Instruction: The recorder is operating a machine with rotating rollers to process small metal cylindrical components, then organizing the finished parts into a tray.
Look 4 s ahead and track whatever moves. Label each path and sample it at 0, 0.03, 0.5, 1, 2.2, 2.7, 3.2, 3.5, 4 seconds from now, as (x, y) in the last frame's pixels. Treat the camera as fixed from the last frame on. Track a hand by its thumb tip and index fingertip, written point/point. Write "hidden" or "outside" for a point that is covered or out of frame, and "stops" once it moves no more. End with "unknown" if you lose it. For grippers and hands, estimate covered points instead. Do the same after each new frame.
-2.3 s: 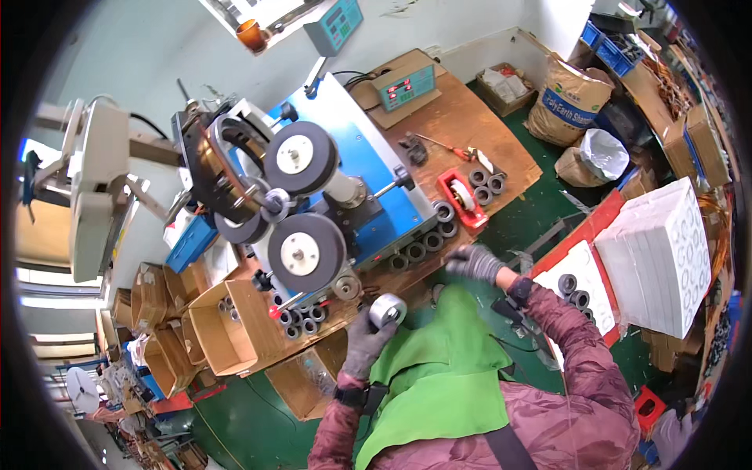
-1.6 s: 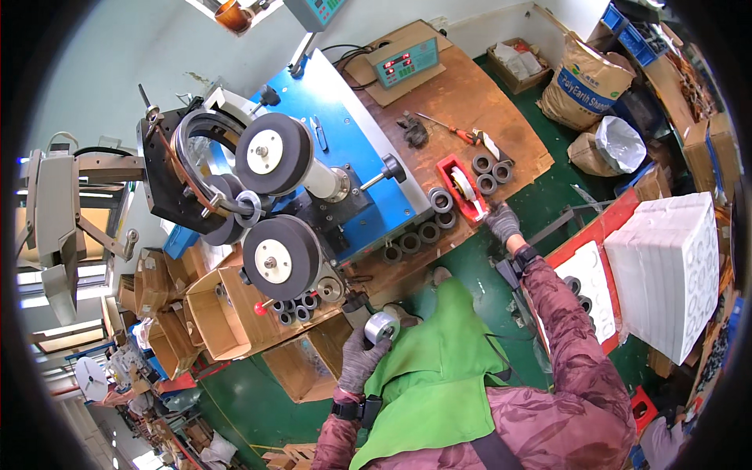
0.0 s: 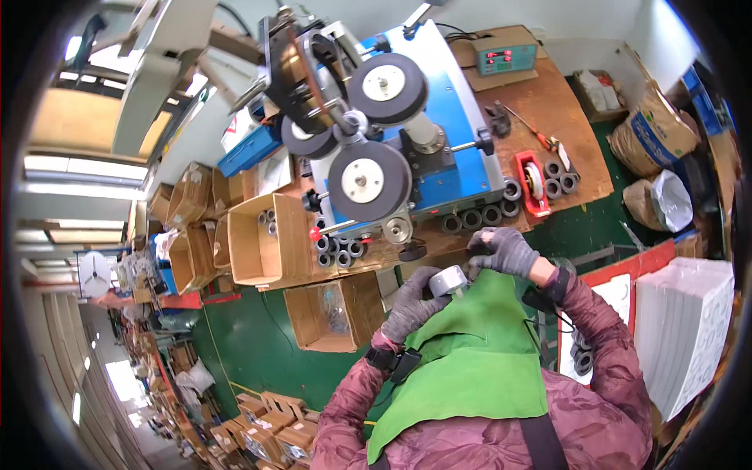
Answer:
silver tape-wrapped ring core: (448, 281) (445, 280) (405, 279) (268, 249) hidden hidden hidden hidden hidden
left hand: (447, 301)/(441, 275) (446, 300)/(439, 274) (417, 290)/(409, 273) (272, 252)/(271, 248) (449, 273)/(454, 265) (549, 384)/(552, 375) (550, 427)/(552, 421) (521, 450)/(524, 443) outside
right hand: (469, 272)/(468, 249) (469, 269)/(468, 246) (415, 282)/(395, 258) (490, 296)/(491, 289) (490, 384)/(496, 380) (439, 430)/(442, 428) (390, 392)/(389, 392) (384, 383)/(383, 384) (354, 409)/(352, 405)

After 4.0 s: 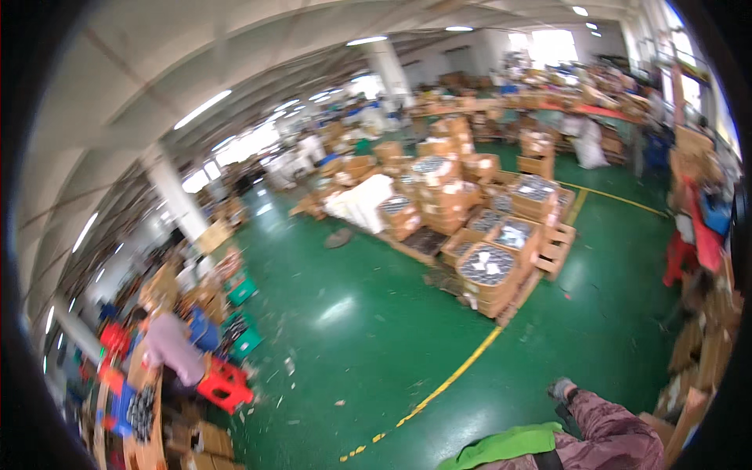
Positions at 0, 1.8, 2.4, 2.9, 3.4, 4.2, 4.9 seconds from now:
left hand: (399, 457)/(396, 457) (526, 302)/(523, 301) (571, 277)/(569, 276) (661, 267)/(658, 270) (633, 335)/(635, 336) (607, 435)/(607, 438) outside
right hand: (547, 398)/(550, 394) (607, 390)/(603, 394) (576, 398)/(575, 403) (553, 343)/(549, 347) (516, 346)/(512, 350) (496, 365)/(491, 363) (458, 450)/(456, 453)

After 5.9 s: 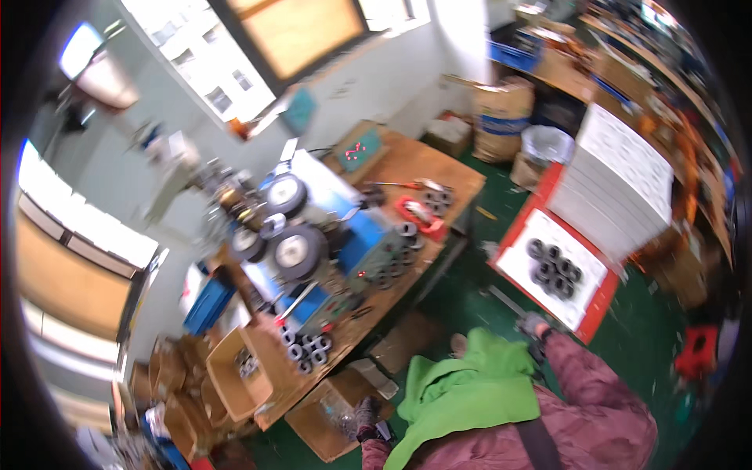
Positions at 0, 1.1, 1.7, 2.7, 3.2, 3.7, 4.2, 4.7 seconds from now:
dark metal ring core: hidden (543, 252) (531, 268) (555, 292) stops
left hand: (380, 402)/(376, 401) (376, 416)/(376, 416) (369, 412)/(366, 409) (377, 413)/(374, 410) (384, 409)/(379, 405) stops
right hand: (517, 322)/(519, 323) (540, 249)/(543, 245) (528, 283)/(534, 260) (543, 303)/(565, 292) (545, 299)/(557, 297) (535, 306)/(540, 306) (535, 308)/(541, 306) (560, 307)/(578, 298)

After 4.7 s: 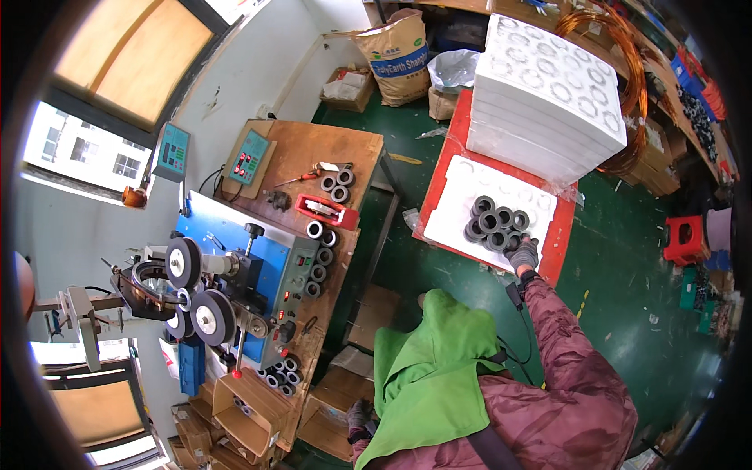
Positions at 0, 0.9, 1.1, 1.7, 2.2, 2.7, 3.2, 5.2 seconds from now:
dark metal ring core: (513, 242) (495, 220) (491, 220) (490, 220) (489, 221) (488, 223) (488, 223) hidden
left hand: (373, 407)/(368, 403) (369, 397)/(362, 392) (370, 404)/(365, 400) (371, 395)/(366, 392) (372, 387)/(376, 386) (379, 403)/(384, 401) (380, 398)/(385, 397) (312, 337)/(321, 328)
right hand: (506, 254)/(524, 237) (490, 236)/(504, 212) (486, 236)/(499, 211) (487, 235)/(499, 210) (447, 208)/(447, 182) (409, 268)/(407, 260) (435, 266)/(438, 264) (448, 219)/(442, 213)

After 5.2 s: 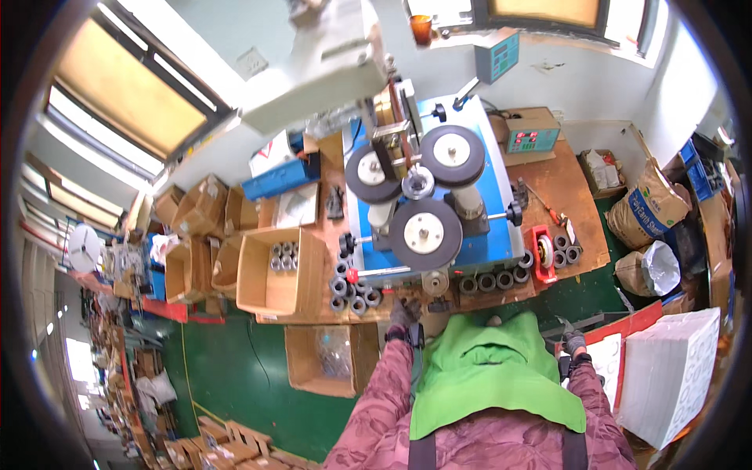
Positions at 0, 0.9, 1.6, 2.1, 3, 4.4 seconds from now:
silver tape-wrapped ring core: (417, 182) (417, 182) (417, 182) (417, 182) (417, 182) (400, 189)
black roller on swing arm with red-knob lever: (424, 234) (424, 234) (424, 234) (424, 234) (412, 237) (365, 284)
left hand: (394, 296)/(405, 296) (373, 286)/(387, 284) (371, 291)/(388, 285) (376, 290)/(391, 288) (346, 280)/(332, 271) (404, 186)/(409, 184)
right hand: (560, 346)/(562, 338) (550, 344)/(552, 344) (550, 338)/(550, 340) (557, 337)/(555, 339) (500, 236)/(498, 232) (406, 163)/(410, 156)

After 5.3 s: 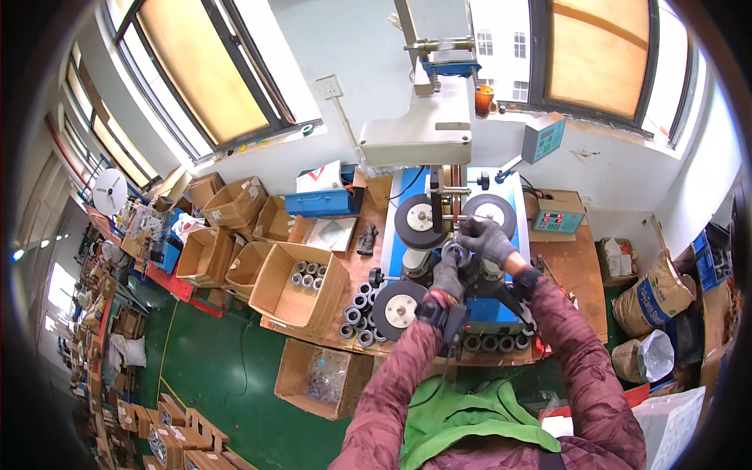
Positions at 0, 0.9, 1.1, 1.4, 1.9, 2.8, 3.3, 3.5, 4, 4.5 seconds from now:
black roller on swing arm with red-knob lever: (401, 309) (401, 309) (401, 309) (401, 309) (401, 309) (401, 309) (401, 309) (401, 309) (401, 309) (456, 289)
dark metal ring core: hidden hidden (564, 459) (567, 463) (575, 444) (459, 245) stops
left hand: (452, 249)/(458, 246) (402, 382)/(401, 385) (394, 358)/(393, 360) (376, 349)/(375, 351) (376, 337)/(376, 332) (331, 303)/(338, 301) (458, 258)/(465, 255) (466, 254)/(471, 248) (381, 339)/(388, 348) (388, 310)/(392, 308)
right hand: (460, 241)/(466, 235) (536, 398)/(533, 402) (519, 414)/(514, 419) (551, 458)/(567, 466) (564, 443)/(578, 444) (461, 255)/(466, 231) (458, 254)/(465, 225) (463, 262)/(465, 234) (477, 251)/(465, 233) (479, 254)/(468, 235)

